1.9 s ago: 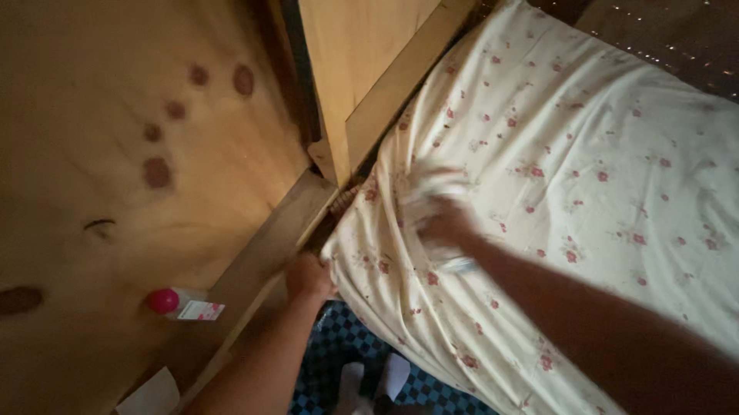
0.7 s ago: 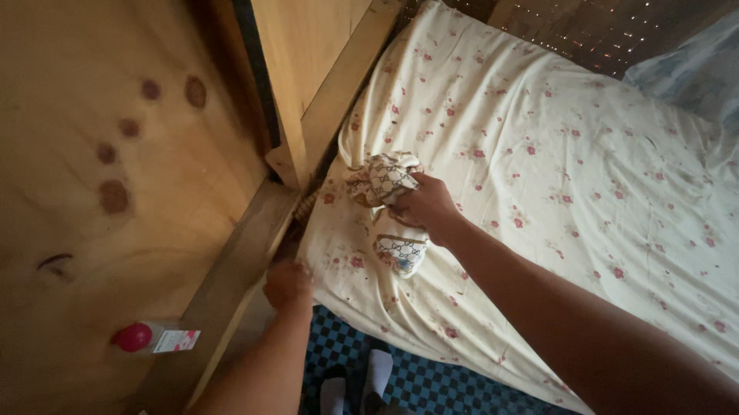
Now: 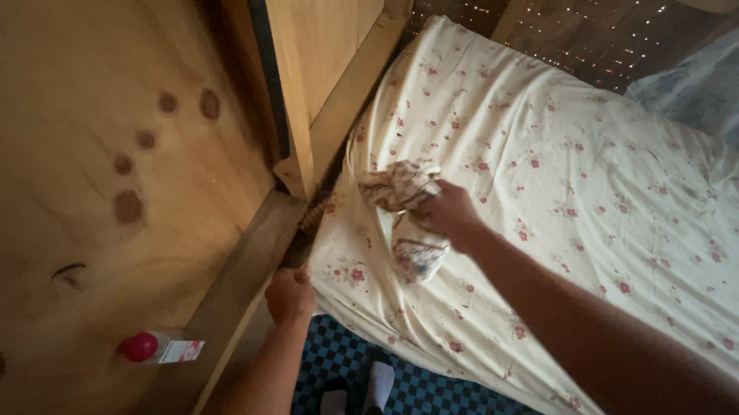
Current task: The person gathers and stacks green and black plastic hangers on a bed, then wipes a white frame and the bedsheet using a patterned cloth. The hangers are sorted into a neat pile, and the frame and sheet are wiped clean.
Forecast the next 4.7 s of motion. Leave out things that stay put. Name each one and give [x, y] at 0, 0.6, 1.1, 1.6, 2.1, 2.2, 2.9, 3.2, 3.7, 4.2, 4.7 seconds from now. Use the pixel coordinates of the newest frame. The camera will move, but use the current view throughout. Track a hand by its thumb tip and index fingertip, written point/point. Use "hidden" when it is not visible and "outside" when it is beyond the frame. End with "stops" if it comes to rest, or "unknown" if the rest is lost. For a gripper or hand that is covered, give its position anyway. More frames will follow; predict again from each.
patterned cream cloth: [406, 210] [413, 192] [412, 187] [290, 278] [281, 295] [288, 302] [344, 228] [357, 248] [502, 304] [467, 264] [355, 291]
cream floral bedsheet: [531, 207] [527, 201] [524, 195] [485, 192] [484, 182] [484, 182] [496, 189] [515, 208] [536, 241] [528, 234] [528, 234]
left hand: [305, 268]/[302, 279] [296, 272]/[299, 274] [292, 276]/[296, 283] [259, 278]/[262, 280] [274, 289]/[277, 290] [272, 292]/[274, 292] [282, 282]/[289, 280] [322, 290]/[323, 293] [304, 302]/[305, 310] [317, 307]/[318, 312] [332, 307]/[334, 313]
right hand: [419, 217]/[415, 205] [422, 188]/[422, 171] [422, 183]/[420, 165] [315, 264]/[306, 250] [295, 290]/[269, 278] [298, 283]/[277, 267] [368, 243]/[366, 228] [359, 280]/[364, 257] [494, 314]/[500, 290] [499, 280]/[494, 259] [376, 320]/[366, 291]

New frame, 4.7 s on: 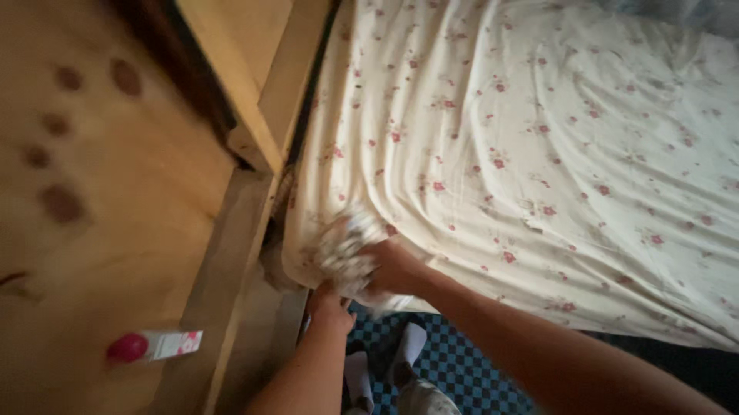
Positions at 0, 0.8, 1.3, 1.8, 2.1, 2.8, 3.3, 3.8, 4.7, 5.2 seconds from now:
patterned cream cloth: [350, 254] [327, 285] [315, 239] [501, 316] [403, 245] [478, 216] [696, 344] [488, 174] [574, 160] [705, 348]
cream floral bedsheet: [514, 161] [514, 161] [514, 161] [514, 161] [514, 161] [514, 161] [514, 161] [545, 165] [575, 155] [543, 171]
left hand: [332, 275]/[337, 280] [303, 293]/[309, 290] [285, 268]/[301, 268] [338, 277]/[347, 277] [367, 272]/[370, 272] [454, 246]/[439, 226] [481, 256]/[479, 234] [483, 267]/[480, 254] [563, 206]/[553, 206] [571, 206]/[569, 211]
right hand: [376, 278]/[361, 252] [358, 313]/[341, 305] [346, 258]/[324, 235] [467, 267]/[466, 261] [428, 266]/[420, 241] [462, 255]/[452, 225] [660, 327]/[691, 310] [485, 200]/[478, 174] [550, 180]/[554, 155] [701, 335]/[732, 336]

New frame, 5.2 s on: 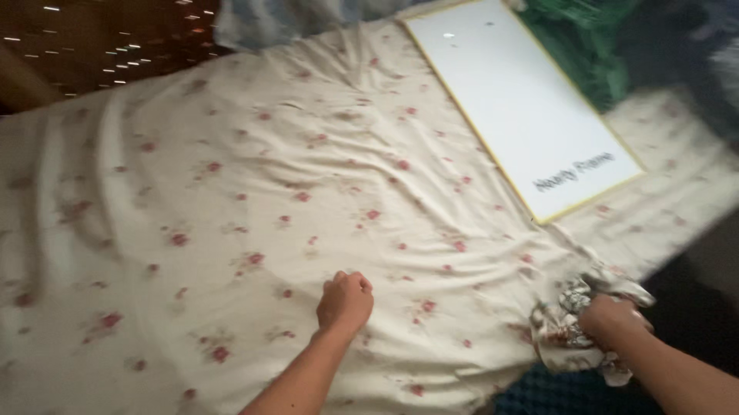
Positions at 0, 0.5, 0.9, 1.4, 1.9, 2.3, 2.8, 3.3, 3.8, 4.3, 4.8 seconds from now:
patterned cream cloth: [581, 320] [495, 190] [691, 304] [642, 269] [591, 219] [733, 254] [660, 184] [687, 225] hidden hidden hidden
cream floral bedsheet: [335, 225] [389, 216] [376, 203] [370, 200] [401, 170] stops
left hand: [364, 290]/[368, 291] [472, 257]/[469, 260] [479, 260]/[475, 263] [530, 256]/[522, 247] [575, 211]/[556, 211] [572, 198]/[544, 197] [572, 193]/[548, 199] [614, 152]/[580, 135] [697, 56]/[663, 38] outside outside
right hand: [569, 311]/[594, 284] [514, 203]/[505, 178] [683, 309]/[705, 305] [654, 285]/[662, 276] [626, 244]/[606, 218] [738, 248]/outside [668, 193]/[670, 186] [710, 227]/[709, 211] [654, 145]/[626, 135] outside outside

